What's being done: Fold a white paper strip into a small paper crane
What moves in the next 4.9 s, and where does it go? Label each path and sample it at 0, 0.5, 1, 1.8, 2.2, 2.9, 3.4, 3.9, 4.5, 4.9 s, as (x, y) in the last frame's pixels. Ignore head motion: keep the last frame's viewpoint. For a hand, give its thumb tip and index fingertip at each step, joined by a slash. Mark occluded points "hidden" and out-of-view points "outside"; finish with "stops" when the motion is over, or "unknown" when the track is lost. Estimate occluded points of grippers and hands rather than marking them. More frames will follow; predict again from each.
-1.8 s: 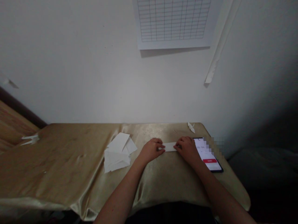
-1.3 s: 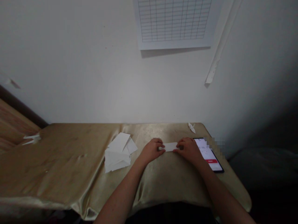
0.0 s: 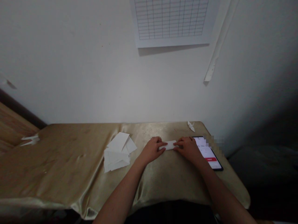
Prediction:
left hand: (165, 149)/(168, 145) (164, 149)/(168, 145) (164, 148)/(168, 145) (165, 149)/(165, 141) (162, 150)/(161, 141) (162, 151)/(161, 143) stops

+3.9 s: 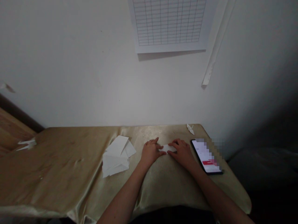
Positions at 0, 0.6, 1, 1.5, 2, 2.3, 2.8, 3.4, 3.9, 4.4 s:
left hand: (165, 154)/(163, 147) (163, 156)/(164, 147) (160, 156)/(163, 146) (160, 156)/(163, 146) (168, 154)/(164, 145) (169, 153)/(164, 145) (165, 154)/(165, 145) (159, 156)/(163, 146) (161, 155)/(163, 146) (167, 153)/(164, 144)
right hand: (169, 151)/(169, 146) (171, 151)/(170, 145) (178, 151)/(174, 143) (180, 150)/(174, 143) (172, 152)/(173, 143) (172, 152)/(172, 143) (178, 152)/(173, 142) (177, 151)/(172, 144) (175, 147)/(171, 144) (170, 152)/(171, 145)

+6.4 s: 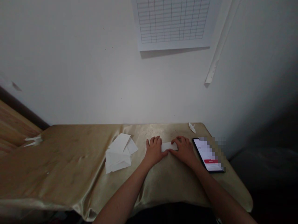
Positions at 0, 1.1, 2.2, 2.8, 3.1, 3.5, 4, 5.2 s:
left hand: (167, 151)/(163, 143) (159, 153)/(161, 145) (161, 153)/(162, 143) (162, 153)/(162, 143) (162, 153)/(162, 142) (161, 153)/(163, 144) (160, 151)/(166, 147) (165, 153)/(169, 149)
right hand: (170, 149)/(172, 144) (178, 148)/(173, 143) (176, 149)/(174, 140) (176, 148)/(174, 140) (176, 146)/(174, 141) (176, 145)/(175, 146) (174, 144)/(172, 148) (173, 153)/(169, 146)

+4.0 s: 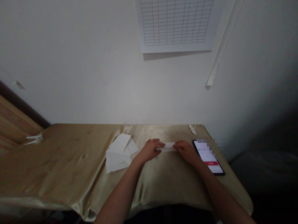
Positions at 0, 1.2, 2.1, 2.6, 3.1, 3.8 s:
left hand: (160, 152)/(166, 148) (165, 154)/(170, 150) (166, 155)/(167, 148) (167, 163)/(167, 151) (165, 152)/(165, 152) (162, 148)/(165, 136)
right hand: (174, 145)/(172, 149) (173, 154)/(169, 147) (177, 147)/(172, 141) (176, 152)/(172, 151) (174, 150)/(174, 151) (175, 146)/(176, 143)

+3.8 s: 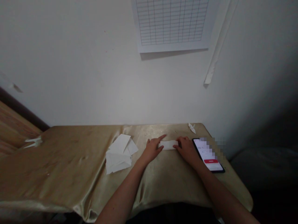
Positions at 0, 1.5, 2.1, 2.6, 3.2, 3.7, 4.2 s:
left hand: (162, 147)/(165, 135) (164, 148)/(166, 145) (163, 148)/(166, 146) (167, 149)/(166, 145) stops

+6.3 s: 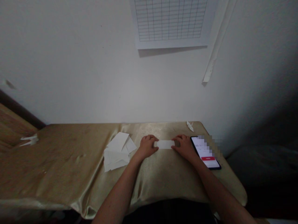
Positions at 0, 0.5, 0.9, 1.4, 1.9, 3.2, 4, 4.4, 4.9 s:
left hand: (157, 149)/(158, 140) (159, 147)/(162, 143) (164, 149)/(162, 143) (162, 144)/(162, 143) (158, 147)/(159, 144) (156, 149)/(159, 144) (160, 149)/(161, 143) (162, 149)/(161, 143) (164, 149)/(164, 142)

